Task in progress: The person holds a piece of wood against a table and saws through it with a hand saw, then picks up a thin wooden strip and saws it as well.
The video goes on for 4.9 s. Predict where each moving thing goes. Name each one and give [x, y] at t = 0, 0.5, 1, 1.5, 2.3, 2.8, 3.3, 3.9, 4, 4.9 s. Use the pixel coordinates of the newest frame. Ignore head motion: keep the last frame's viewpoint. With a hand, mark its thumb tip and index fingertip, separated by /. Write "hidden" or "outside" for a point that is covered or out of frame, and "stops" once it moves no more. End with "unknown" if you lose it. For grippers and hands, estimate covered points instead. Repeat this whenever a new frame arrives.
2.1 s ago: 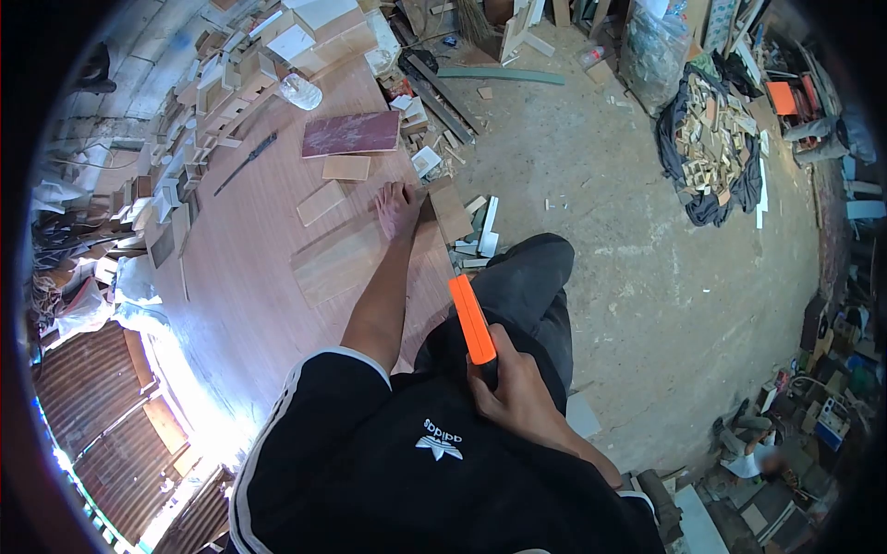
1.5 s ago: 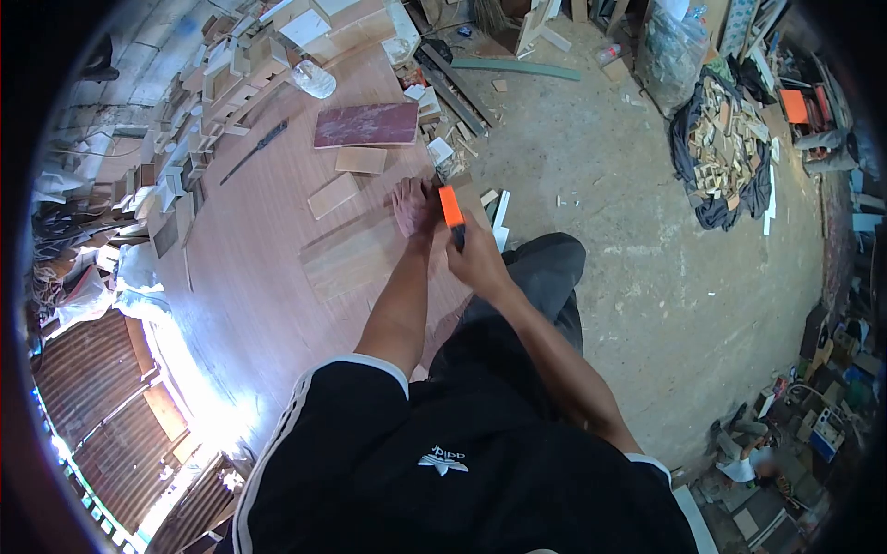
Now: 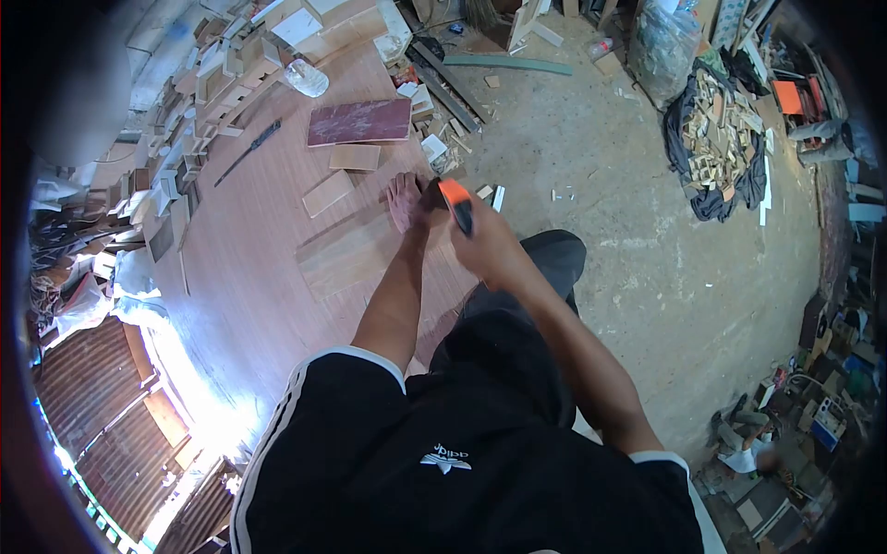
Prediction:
hand saw with orange and black handle: [452, 194] [459, 220] [456, 219] [449, 215] [484, 271] [443, 152] [442, 176] [441, 178] [442, 178] [488, 278]
right hand: [456, 221]/[458, 208] [461, 263]/[467, 243] [462, 257]/[463, 236] [451, 259]/[455, 243] [485, 319]/[485, 295] [445, 184]/[444, 184] [436, 196]/[438, 200] [439, 200]/[446, 186] [435, 197]/[444, 185] [487, 346]/[497, 309]

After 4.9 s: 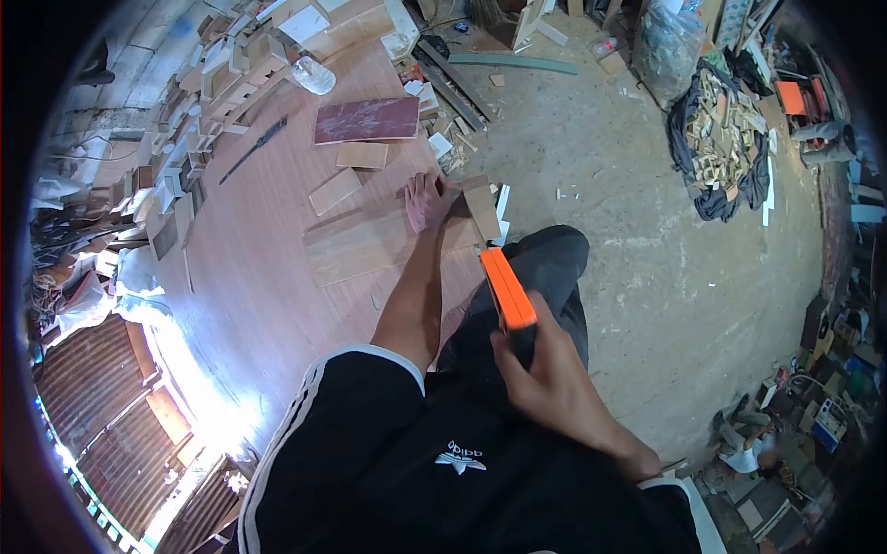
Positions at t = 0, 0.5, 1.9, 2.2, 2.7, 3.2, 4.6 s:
hand saw with orange and black handle: [502, 277] [471, 208] [499, 302] [500, 298] [467, 223] [470, 227] [464, 191]
right hand: [501, 344]/[511, 308] [473, 243]/[476, 226] [500, 384]/[514, 330] [497, 383]/[514, 325] [472, 267]/[478, 243] [469, 269]/[480, 252] [463, 222]/[472, 206]

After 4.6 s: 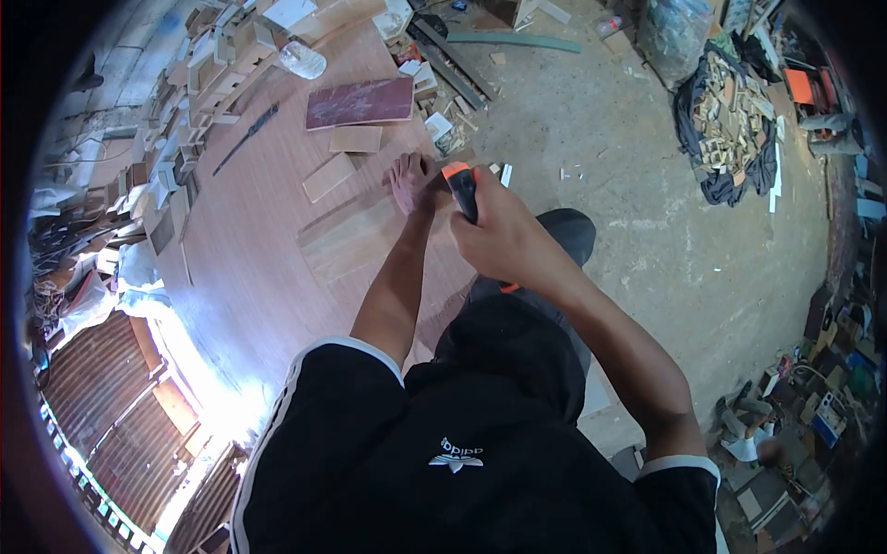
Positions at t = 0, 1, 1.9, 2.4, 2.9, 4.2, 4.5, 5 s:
hand saw with orange and black handle: [457, 177] [445, 169] [460, 195] [473, 211] [477, 200] [448, 166] [455, 169] [499, 260]
right hand: [456, 210]/[466, 192] [444, 198]/[450, 181] [465, 233]/[466, 217] [479, 251]/[480, 229] [477, 243]/[494, 218] [441, 187]/[453, 175] [450, 199]/[460, 184] [502, 316]/[510, 295]

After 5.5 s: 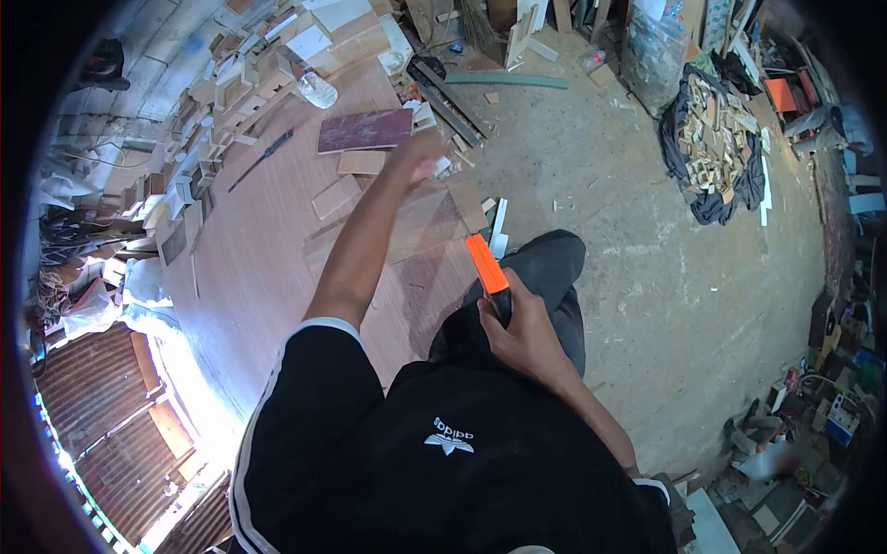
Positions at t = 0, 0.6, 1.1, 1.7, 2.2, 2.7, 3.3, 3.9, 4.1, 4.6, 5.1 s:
hand saw with orange and black handle: [482, 258] [491, 269] [505, 249] [494, 249] [470, 205] [471, 234] [462, 233] [444, 182] [466, 228] [451, 200] [445, 194]
long light wooden board: [395, 229] [390, 217] [393, 210] [390, 216] [388, 216] [384, 236] stops
left hand: [440, 140]/[435, 138] [403, 209]/[390, 179] [423, 197]/[428, 176] [416, 203]/[411, 191] [403, 196]/[396, 178] [443, 246]/[417, 182] [440, 190]/[426, 181] stops
right hand: [486, 305]/[490, 289] [495, 316]/[501, 302] [506, 294]/[513, 286] [497, 301]/[502, 281] [480, 247]/[484, 234] [477, 279]/[479, 266] [461, 283]/[472, 255] [446, 210]/[453, 195] [471, 275]/[481, 252] [455, 230]/[458, 218] [450, 221]/[453, 206]

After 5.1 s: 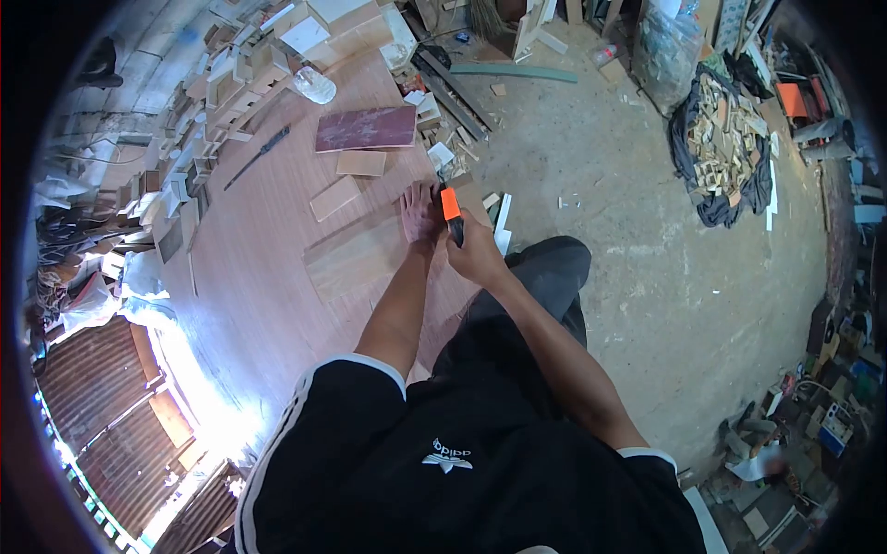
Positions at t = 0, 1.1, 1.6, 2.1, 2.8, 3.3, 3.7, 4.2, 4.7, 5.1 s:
hand saw with orange and black handle: [449, 204] [463, 202] [445, 175] [448, 183] [450, 191] [450, 193] [458, 210] [487, 309] [478, 284] [465, 236]
right hand: [454, 233]/[457, 216] [462, 223]/[473, 209] [446, 201]/[450, 193] [444, 200]/[447, 190] [447, 207]/[451, 195] [449, 220]/[456, 208] [460, 244]/[465, 225] [487, 360]/[491, 336] [480, 331]/[480, 310] [468, 277]/[471, 264]

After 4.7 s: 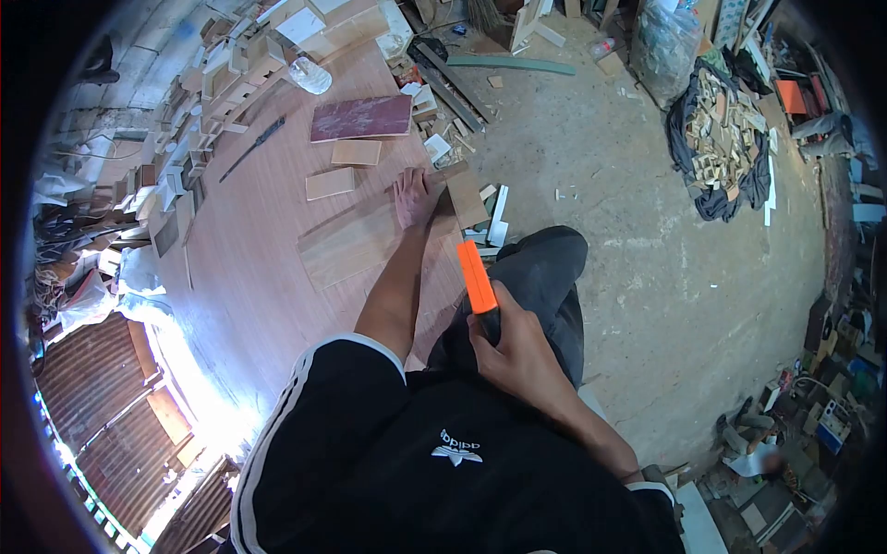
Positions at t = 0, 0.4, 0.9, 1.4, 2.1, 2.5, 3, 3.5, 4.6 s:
hand saw with orange and black handle: [473, 269] [459, 221] [448, 194] [455, 182] [455, 190] [449, 189] [464, 204] [449, 187] [471, 238]
right hand: [475, 317]/[475, 296] [463, 263]/[466, 251] [447, 223]/[456, 216] [453, 200]/[465, 189] [456, 220]/[458, 204] [448, 217]/[453, 205] [463, 232]/[471, 213] [446, 207]/[453, 193] [473, 276]/[478, 245]

